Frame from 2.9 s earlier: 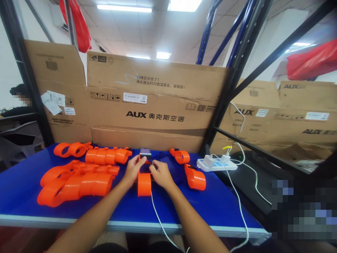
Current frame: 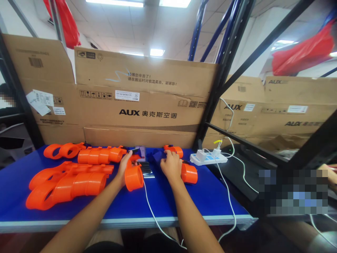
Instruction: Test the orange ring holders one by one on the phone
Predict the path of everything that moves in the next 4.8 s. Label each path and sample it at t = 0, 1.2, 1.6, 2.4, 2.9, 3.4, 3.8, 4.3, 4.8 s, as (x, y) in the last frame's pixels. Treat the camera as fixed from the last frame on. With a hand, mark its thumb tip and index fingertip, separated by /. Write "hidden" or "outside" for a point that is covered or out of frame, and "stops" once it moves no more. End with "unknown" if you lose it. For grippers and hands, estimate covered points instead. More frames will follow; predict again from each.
orange ring holder: (134, 174) (135, 176) (136, 178) (139, 176) (138, 182) (139, 183) (136, 182) (141, 178) (136, 182)
left hand: (132, 151)/(135, 157) (134, 151)/(135, 157) (135, 152)/(136, 157) (138, 153)/(137, 156) (141, 156)/(140, 160) (141, 156)/(140, 161) (139, 155)/(139, 160) (140, 155)/(141, 157) (142, 158)/(142, 159)
right hand: (166, 158)/(165, 151) (168, 153)/(168, 144) (162, 176)/(160, 166) (143, 159)/(142, 151) (144, 164)/(142, 153) (145, 163)/(141, 154) (143, 163)/(142, 152) (145, 164)/(142, 153) (144, 168)/(143, 156)

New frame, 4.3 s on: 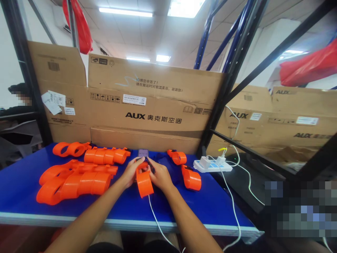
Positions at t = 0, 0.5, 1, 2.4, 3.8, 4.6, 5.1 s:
orange ring holder: (144, 181) (140, 185) (138, 185) (140, 187) (137, 183) (139, 183) (129, 175)
left hand: (144, 158)/(145, 160) (147, 161)/(147, 162) (147, 161)/(146, 163) (145, 160)/(145, 164) (140, 155)/(143, 163) (141, 154)/(143, 162) (126, 150)/(132, 154)
right hand: (149, 167)/(146, 157) (148, 171)/(147, 159) (148, 171)/(147, 161) (147, 167)/(146, 162) (163, 150)/(162, 152) (149, 163)/(147, 158) (143, 169)/(142, 165)

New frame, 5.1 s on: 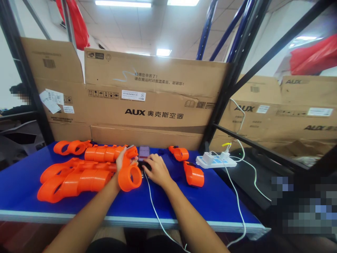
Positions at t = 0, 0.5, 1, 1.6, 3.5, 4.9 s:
orange ring holder: (129, 173) (134, 178) (140, 184) (135, 179) (138, 167) (145, 155)
orange ring holder: (119, 152) (119, 152) (119, 152) (119, 152) (119, 152) (121, 142)
right hand: (144, 166)/(143, 162) (148, 159)/(146, 158) (148, 158)/(147, 158) (154, 154)/(154, 156) (140, 177)/(141, 158) (146, 162)/(149, 149)

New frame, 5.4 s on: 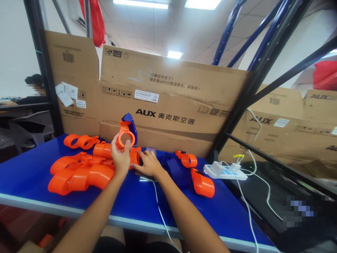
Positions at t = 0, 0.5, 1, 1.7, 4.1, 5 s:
orange ring holder: (125, 138) (137, 142) (155, 173) (148, 179) (139, 175) hidden
dark blue plastic cover: (130, 124) (146, 130) (160, 151) (152, 154) (175, 166) (175, 167)
left hand: (127, 140)/(118, 133) (140, 146)/(133, 136) (148, 154)/(149, 149) (153, 157)/(152, 154) (141, 147)/(144, 157) unknown
right hand: (132, 165)/(136, 152) (151, 146)/(147, 144) (159, 157)/(154, 154) (157, 163)/(156, 164) (172, 174)/(173, 176) (170, 212)/(170, 211)

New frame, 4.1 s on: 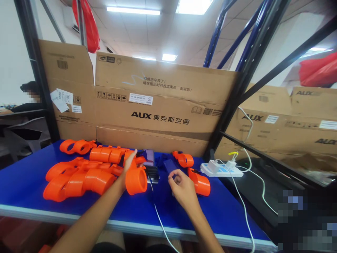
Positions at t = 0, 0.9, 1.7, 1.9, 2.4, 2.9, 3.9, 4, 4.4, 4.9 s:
orange ring holder: (136, 178) hidden (140, 184) (142, 185) stops
right hand: (167, 175)/(169, 177) (167, 213)/(166, 213) (163, 196)/(160, 185) (156, 169)/(156, 158) (152, 166)/(150, 158) (153, 166)/(150, 159) stops

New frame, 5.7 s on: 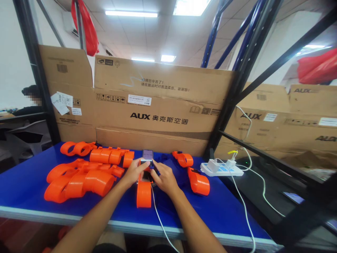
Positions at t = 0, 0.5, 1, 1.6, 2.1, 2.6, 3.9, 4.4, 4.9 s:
orange ring holder: (144, 190) (143, 193) (142, 184) (141, 187) (132, 176) (139, 182) (133, 176) (139, 172) (154, 159)
left hand: (150, 162)/(148, 166) (151, 165)/(152, 167) (145, 156)/(146, 162) (144, 155)/(145, 164) (127, 147)/(139, 156) (141, 153)/(143, 162) (128, 147)/(139, 156) (129, 148)/(137, 156) (137, 151)/(147, 156)
right hand: (152, 169)/(150, 160) (161, 161)/(159, 168) (172, 152)/(171, 152) (150, 168)/(146, 160) (150, 166)/(148, 161) (153, 161)/(150, 158) (154, 170)/(153, 172) (148, 178)/(146, 164) (156, 167)/(157, 152)

